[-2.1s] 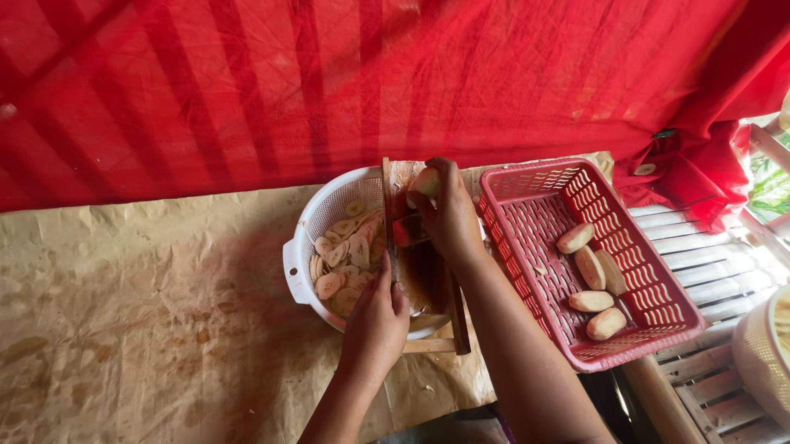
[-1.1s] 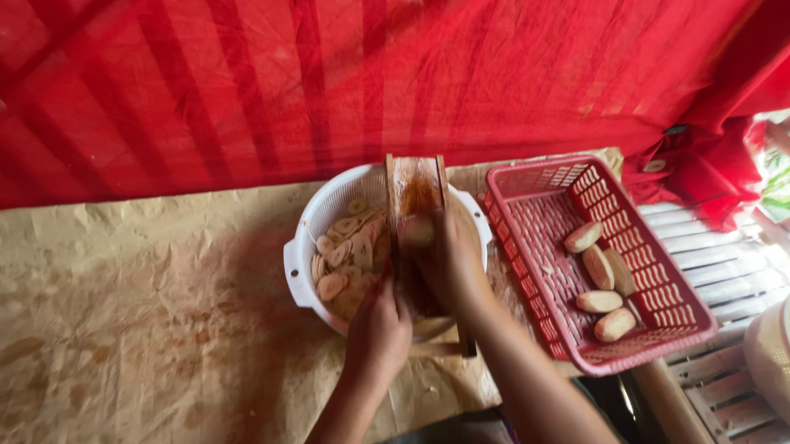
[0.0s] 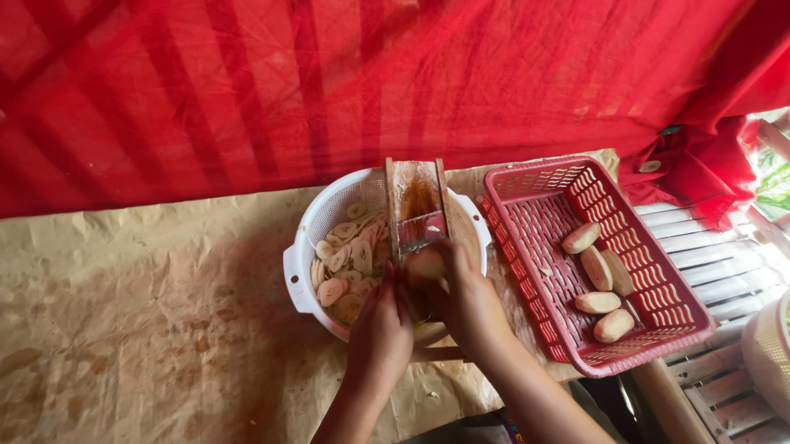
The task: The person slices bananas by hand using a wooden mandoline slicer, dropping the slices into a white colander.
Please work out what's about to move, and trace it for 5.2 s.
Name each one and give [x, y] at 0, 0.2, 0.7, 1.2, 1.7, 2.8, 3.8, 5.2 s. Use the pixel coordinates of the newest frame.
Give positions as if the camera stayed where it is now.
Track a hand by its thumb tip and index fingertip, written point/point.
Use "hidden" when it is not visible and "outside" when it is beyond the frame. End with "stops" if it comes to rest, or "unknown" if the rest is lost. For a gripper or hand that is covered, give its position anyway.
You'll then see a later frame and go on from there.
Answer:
wooden mandoline slicer: [423, 247] [427, 257] [427, 253] [426, 254] [352, 229] [423, 248] stops
peeled banana: [426, 268] [416, 188] [419, 196] [430, 245] [470, 181] [427, 245] [422, 197] [434, 275]
left hand: [404, 288]/[388, 258] [401, 293]/[388, 260] [401, 293]/[393, 261] [404, 293]/[388, 264] [316, 255]/[328, 235] [409, 282]/[390, 253] [410, 288]/[392, 258] [405, 283]/[394, 257]
right hand: [425, 283]/[438, 243] [402, 198]/[418, 166] [407, 207]/[422, 174] [426, 257]/[443, 221] [459, 191]/[487, 166] [423, 259]/[438, 220] [411, 206]/[432, 177] [421, 288]/[438, 248]

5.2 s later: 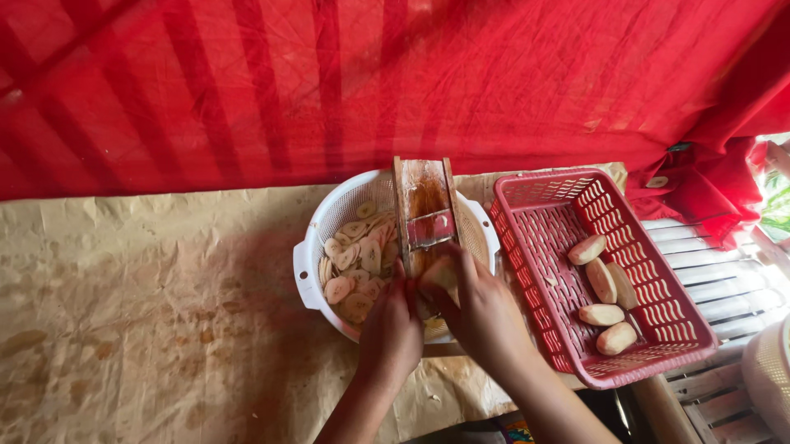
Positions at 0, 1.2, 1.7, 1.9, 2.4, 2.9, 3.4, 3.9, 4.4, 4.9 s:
wooden mandoline slicer: [432, 249] [353, 223] [361, 258] [366, 255] [372, 248] [370, 253] [371, 251] [374, 255] [373, 253] [374, 259]
peeled banana: [439, 276] [470, 177] [439, 215] [394, 251] [367, 210] [368, 281] [377, 279] [368, 248] [358, 203] [355, 187]
left hand: [410, 284]/[400, 257] [311, 251]/[331, 240] [338, 287]/[318, 261] [347, 292]/[327, 269] [354, 294]/[349, 285] [352, 292]/[338, 265] [352, 292]/[340, 267] [353, 288]/[342, 265] [353, 294]/[337, 273] [353, 295]/[337, 272]
right hand: [426, 289]/[445, 250] [473, 178]/[492, 160] [427, 213]/[451, 181] [385, 264]/[397, 213] [365, 223]/[366, 174] [368, 297]/[365, 242] [375, 301]/[372, 242] [366, 267]/[365, 222] [359, 222]/[355, 176] [349, 202]/[347, 160]

